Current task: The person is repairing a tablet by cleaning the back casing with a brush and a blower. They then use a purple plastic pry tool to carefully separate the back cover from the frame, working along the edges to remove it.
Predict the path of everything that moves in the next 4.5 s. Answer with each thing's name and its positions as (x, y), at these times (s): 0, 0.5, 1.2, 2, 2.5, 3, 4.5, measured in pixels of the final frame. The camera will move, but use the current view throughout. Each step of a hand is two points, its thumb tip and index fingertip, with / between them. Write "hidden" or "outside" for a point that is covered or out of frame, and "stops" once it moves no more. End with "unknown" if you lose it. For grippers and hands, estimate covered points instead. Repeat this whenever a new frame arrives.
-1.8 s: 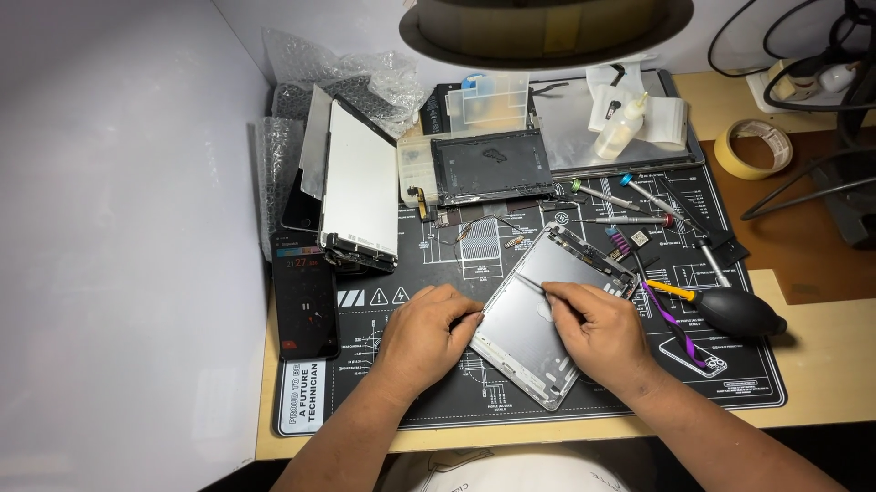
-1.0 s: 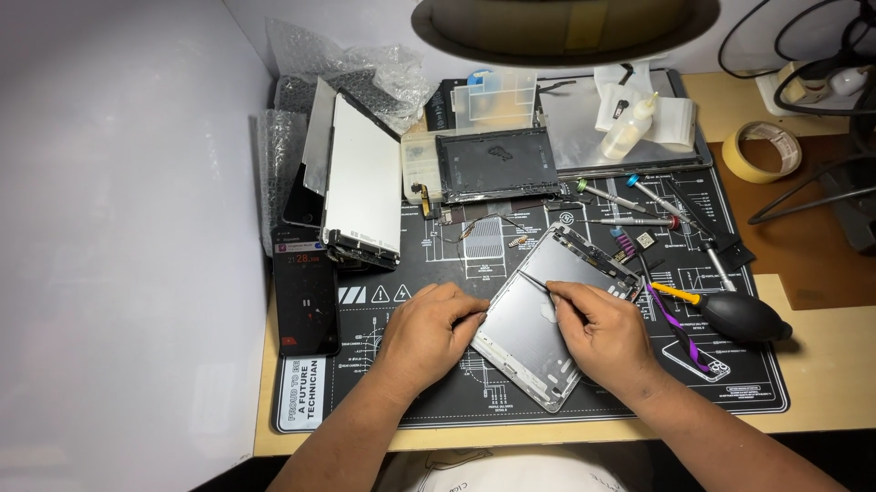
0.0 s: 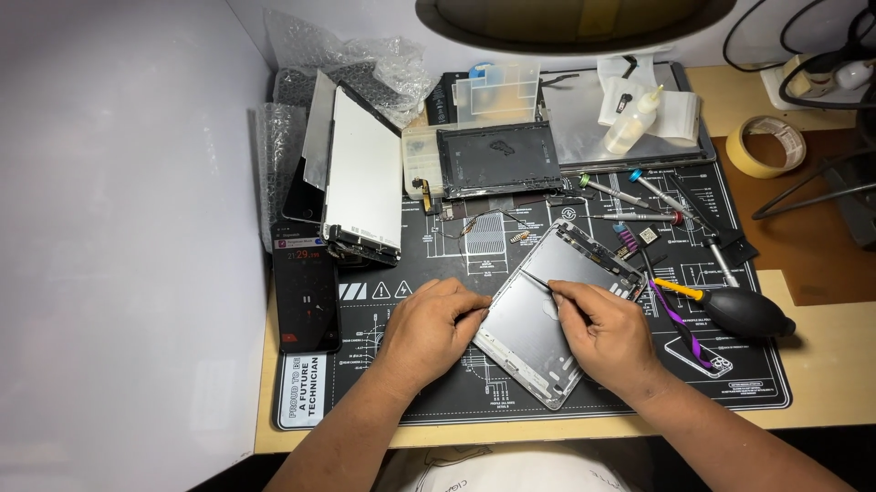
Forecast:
silver tablet back casing: (556, 316) (556, 315) (537, 322) (532, 338) stops
thin black pry tool: (549, 287) (545, 289) (612, 268) (610, 288) (627, 296) (628, 298) (551, 280)
left hand: (479, 311)/(488, 305) (480, 311)/(487, 306) (462, 320)/(478, 294) (472, 310)/(474, 299) (468, 310)/(473, 299) (470, 307)/(476, 294) (483, 317)/(486, 298)
right hand: (561, 296)/(542, 291) (558, 300)/(540, 294) (607, 269)/(598, 255) (614, 295)/(607, 287) (636, 301)/(630, 295) (632, 304)/(629, 299) (570, 298)/(552, 276)

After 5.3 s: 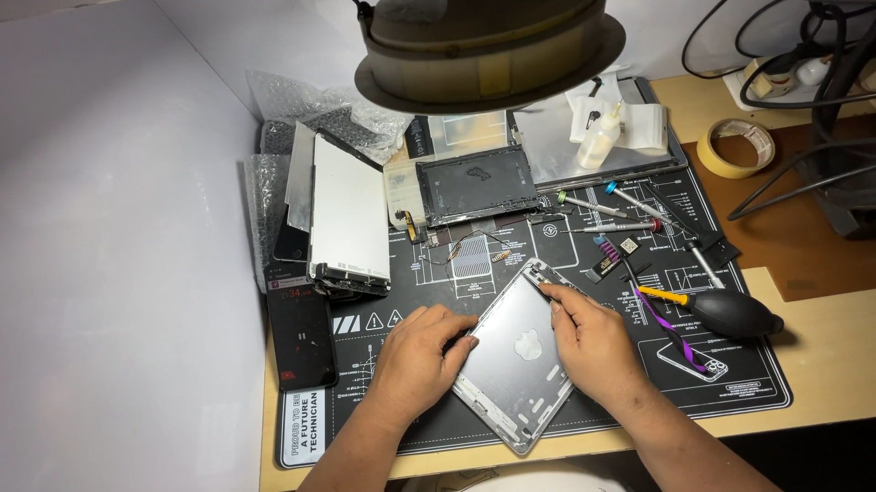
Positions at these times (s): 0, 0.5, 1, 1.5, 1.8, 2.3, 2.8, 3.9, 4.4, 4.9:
thin black pry tool: (541, 290) (537, 295) (543, 288) (537, 295) (541, 292) (526, 305) (530, 303) (513, 321) (510, 317) (503, 322)
right hand: (561, 308)/(544, 288) (560, 313)/(541, 293) (561, 310)/(546, 290) (560, 313)/(541, 292) (560, 312)/(542, 292) (555, 316)/(529, 304) (556, 316)/(530, 304) (527, 340)/(516, 315) (526, 335)/(512, 314) (521, 349)/(506, 318)

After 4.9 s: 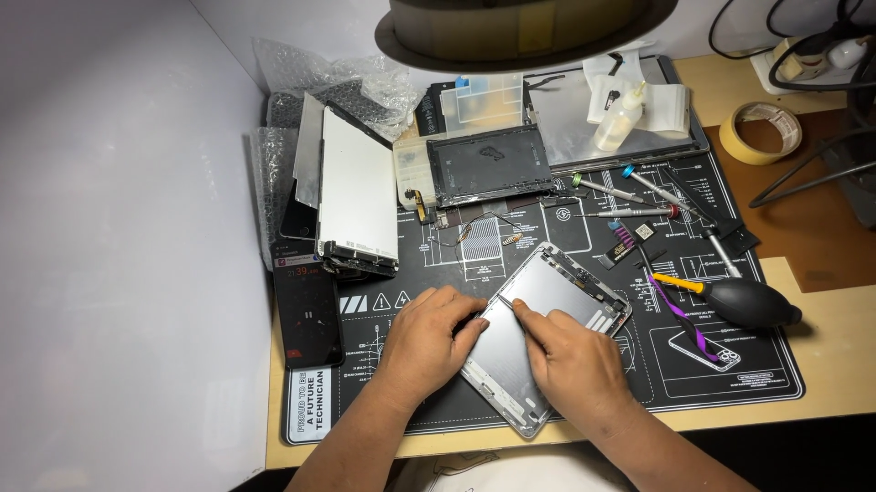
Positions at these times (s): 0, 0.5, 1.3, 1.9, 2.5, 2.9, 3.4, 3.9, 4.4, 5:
silver tablet back casing: (538, 339) (538, 340) (537, 339) (537, 338) (538, 340) (538, 338) (537, 339) (538, 338) (523, 332) (517, 322)
thin black pry tool: (512, 306) (528, 293) (516, 300) (528, 290) (528, 290) (523, 296) (520, 302) (617, 266) (647, 290) (618, 327)
left hand: (484, 322)/(484, 307) (482, 322)/(484, 306) (482, 322)/(482, 306) (483, 323)/(481, 307) (482, 322)/(483, 306) (483, 323)/(482, 307) (482, 323)/(482, 307) (483, 320)/(483, 306) (457, 316)/(461, 295) (450, 296)/(459, 278)
right hand: (530, 333)/(515, 302) (543, 325)/(528, 291) (536, 332)/(520, 297) (546, 320)/(531, 289) (548, 320)/(533, 285) (539, 329)/(525, 292) (540, 332)/(526, 293) (623, 285)/(620, 258) (644, 302)/(642, 284) (615, 343)/(608, 316)

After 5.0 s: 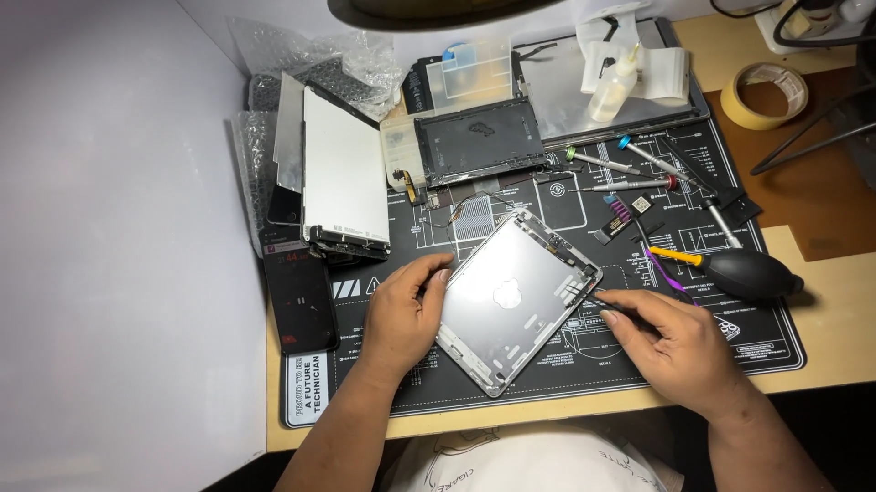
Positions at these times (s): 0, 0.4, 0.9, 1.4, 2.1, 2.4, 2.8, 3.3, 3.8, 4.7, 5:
silver tablet back casing: (511, 302) (525, 317) (502, 302) (504, 333) (460, 277) (475, 296) (494, 310) (493, 313) (497, 311) (533, 313) (531, 312)
purple and black toothbrush: (654, 260) (654, 260) (654, 260) (654, 260) (662, 262) (658, 253) (525, 301) (646, 259) (625, 259) stops
left hand: (441, 277)/(450, 259) (457, 304)/(457, 262) (485, 361)/(482, 318) (450, 305)/(443, 285) (408, 320)/(393, 309) (421, 315)/(410, 289) (441, 322)/(406, 284) (440, 321)/(410, 284) (445, 322)/(414, 283) (442, 306)/(430, 257) (441, 307)/(426, 259)
right hand: (610, 319)/(603, 293) (622, 323)/(615, 319) (585, 321)/(568, 286) (590, 303)/(566, 282) (649, 279)/(668, 273) (658, 271)/(672, 277) (554, 303)/(525, 282) (656, 282)/(633, 248) (643, 297)/(616, 257) (630, 280)/(618, 252) (623, 279)/(609, 252)

